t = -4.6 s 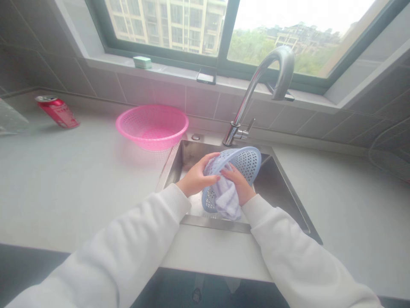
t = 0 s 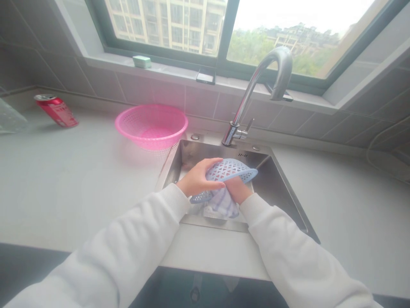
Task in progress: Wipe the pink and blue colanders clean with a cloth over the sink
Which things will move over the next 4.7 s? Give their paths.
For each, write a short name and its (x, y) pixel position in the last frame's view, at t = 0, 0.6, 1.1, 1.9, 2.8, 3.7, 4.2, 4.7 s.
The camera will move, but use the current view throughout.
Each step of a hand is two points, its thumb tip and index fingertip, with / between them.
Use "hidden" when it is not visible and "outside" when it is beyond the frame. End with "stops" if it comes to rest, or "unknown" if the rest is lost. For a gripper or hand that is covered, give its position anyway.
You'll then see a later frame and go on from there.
blue plastic colander: (226, 175) (233, 169) (232, 180) (224, 178) (232, 176) (225, 176) (223, 174) (221, 176)
lavender striped cloth: (222, 203) (232, 191) (225, 190) (222, 191) (215, 198) (211, 189) (234, 164) (217, 191)
left hand: (224, 185)/(223, 159) (225, 190)/(220, 153) (219, 172)/(218, 157) (221, 179)/(218, 156) (213, 163)/(216, 155) (208, 157)/(209, 148) (229, 182)/(211, 151) (220, 172)/(211, 151)
right hand: (211, 175)/(208, 172) (227, 161)/(218, 165) (219, 163)/(217, 159) (220, 164)/(218, 161) (207, 176)/(208, 166) (210, 188)/(201, 168) (221, 166)/(232, 153) (214, 179)/(212, 164)

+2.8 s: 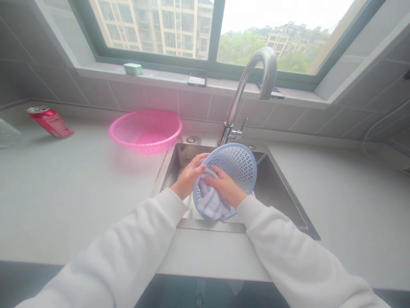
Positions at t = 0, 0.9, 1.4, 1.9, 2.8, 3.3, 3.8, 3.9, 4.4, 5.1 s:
blue plastic colander: (227, 177) (221, 177) (219, 175) (217, 178) (229, 175) (224, 173) (230, 182) (231, 180) (219, 181) (222, 170)
lavender striped cloth: (211, 200) (207, 191) (230, 164) (214, 193) (215, 178) (215, 190) (220, 168) (214, 176) (224, 165) (230, 166)
left hand: (207, 165)/(211, 157) (202, 159)/(203, 150) (224, 184)/(206, 153) (215, 173)/(206, 153) (208, 160)/(203, 151) (211, 168)/(209, 150) (215, 166)/(218, 155) (212, 165)/(216, 155) (209, 164)/(204, 152) (223, 187)/(217, 155)
right hand: (203, 179)/(203, 168) (206, 190)/(197, 171) (216, 167)/(227, 154) (210, 181)/(208, 166) (213, 176)/(215, 160) (210, 183)/(207, 171) (218, 167)/(227, 155) (212, 175)/(217, 162) (218, 167)/(228, 156) (218, 167)/(227, 156)

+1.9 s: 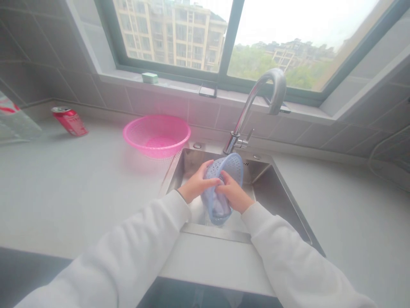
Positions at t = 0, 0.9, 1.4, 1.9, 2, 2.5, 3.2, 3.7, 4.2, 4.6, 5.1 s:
blue plastic colander: (222, 185) (234, 183) (230, 181) (235, 190) (236, 188) (224, 188) (227, 178) (231, 182) (228, 186) (224, 184) (229, 185)
lavender striped cloth: (218, 200) (220, 185) (220, 197) (226, 176) (220, 183) (229, 173) (236, 174) (214, 204) (212, 205) (243, 169) (230, 177)
left hand: (221, 180)/(213, 160) (215, 167)/(210, 157) (218, 174)/(216, 158) (222, 174)/(225, 162) (219, 172)/(223, 162) (217, 171)/(210, 159) (229, 195)/(224, 162) (218, 182)/(221, 160) (213, 169)/(215, 158) (221, 184)/(222, 160) (222, 189)/(223, 162)
right hand: (215, 188)/(214, 172) (219, 182)/(221, 167) (215, 190)/(213, 178) (224, 174)/(233, 163) (218, 181)/(223, 170) (224, 174)/(234, 164) (224, 175)/(233, 164) (212, 193)/(213, 181) (208, 198)/(209, 189) (227, 173)/(238, 163) (228, 173)/(236, 163)

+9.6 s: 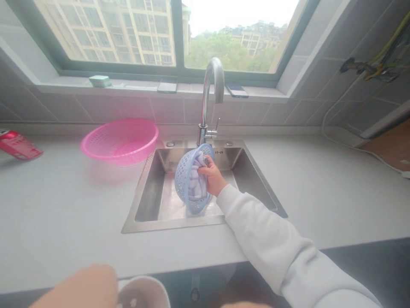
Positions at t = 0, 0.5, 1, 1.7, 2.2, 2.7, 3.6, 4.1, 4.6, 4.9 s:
blue plastic colander: (193, 179) (194, 179) (193, 173) (207, 170) (211, 167) (212, 169) (202, 172) (199, 173) (203, 174) (205, 174)
lavender striped cloth: (198, 178) (199, 178) (199, 178) (191, 183) (191, 174) (196, 168) (189, 186) (187, 187) (187, 187) (194, 168)
right hand: (198, 171)/(202, 159) (197, 171)/(202, 159) (198, 170)/(202, 158) (191, 180)/(186, 170) (191, 171)/(191, 160) (194, 165)/(201, 155) (187, 181)/(187, 172) (185, 182)/(185, 175) (185, 182)/(187, 174) (194, 164)/(202, 156)

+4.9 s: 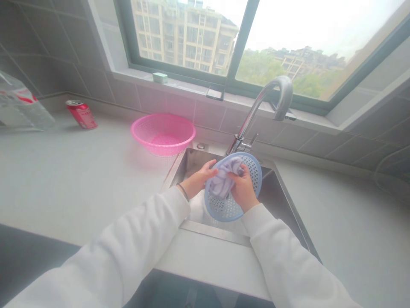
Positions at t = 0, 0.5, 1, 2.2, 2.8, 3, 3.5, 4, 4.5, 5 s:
lavender striped cloth: (224, 178) (216, 189) (215, 193) (226, 180) (219, 189) (217, 194) (216, 200) (214, 202) (215, 207) (216, 207)
right hand: (226, 174)/(233, 167) (218, 183)/(222, 175) (216, 188)/(216, 182) (227, 174)/(236, 169) (218, 182)/(223, 174) (216, 186)/(220, 178) (214, 191)/(216, 183) (213, 194)/(214, 187) (213, 201)/(213, 193) (216, 203)/(214, 195)

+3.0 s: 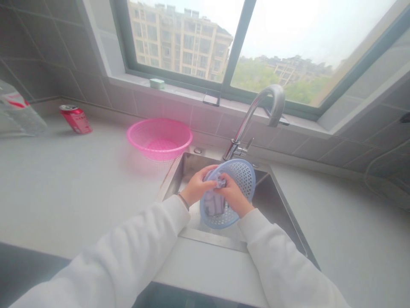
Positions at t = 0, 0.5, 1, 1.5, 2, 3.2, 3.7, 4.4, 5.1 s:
lavender striped cloth: (215, 198) (213, 204) (211, 206) (212, 212) (213, 211) (212, 196) (219, 185) (221, 181) (210, 207)
left hand: (217, 184)/(219, 167) (216, 182)/(218, 167) (215, 180)/(216, 167) (214, 180)/(215, 167) (216, 181)/(216, 167) (212, 176)/(214, 167) (215, 179)/(213, 159) (215, 177)/(221, 166) (215, 178)/(220, 167)
right hand: (213, 190)/(217, 182) (211, 196)/(213, 188) (210, 199)/(211, 192) (210, 206)/(210, 197) (213, 207)/(211, 199) (212, 193)/(217, 186) (221, 181)/(228, 173) (220, 181)/(227, 173) (209, 202)/(211, 195)

